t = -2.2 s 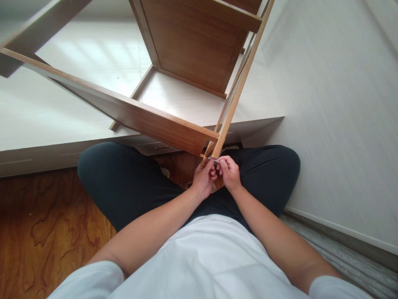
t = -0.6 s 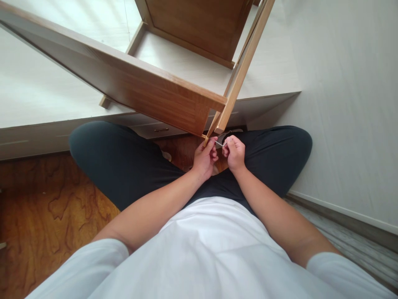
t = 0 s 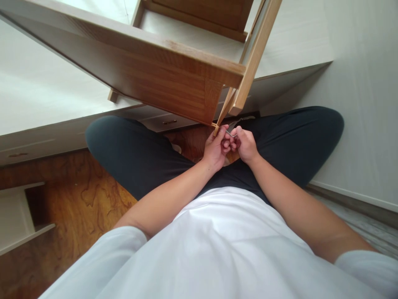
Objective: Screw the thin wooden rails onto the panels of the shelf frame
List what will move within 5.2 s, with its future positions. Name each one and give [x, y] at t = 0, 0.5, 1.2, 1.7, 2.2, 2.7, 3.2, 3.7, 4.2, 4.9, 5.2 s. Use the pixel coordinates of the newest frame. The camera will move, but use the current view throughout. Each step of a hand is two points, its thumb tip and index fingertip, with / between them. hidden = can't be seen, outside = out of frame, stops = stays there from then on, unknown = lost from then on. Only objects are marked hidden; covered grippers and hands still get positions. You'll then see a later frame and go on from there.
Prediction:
wooden shelf frame: [174, 66] [171, 72] [170, 76] [169, 74] [168, 74] stops
right hand: [238, 127]/[231, 139] [238, 124]/[235, 136] [234, 127]/[230, 128] [232, 128]/[228, 129] [232, 131]/[229, 130] [231, 132]/[228, 131] [232, 134]/[228, 132] [231, 133]/[227, 130] [229, 134]/[226, 132] [230, 127]/[229, 137] [231, 129]/[229, 136]

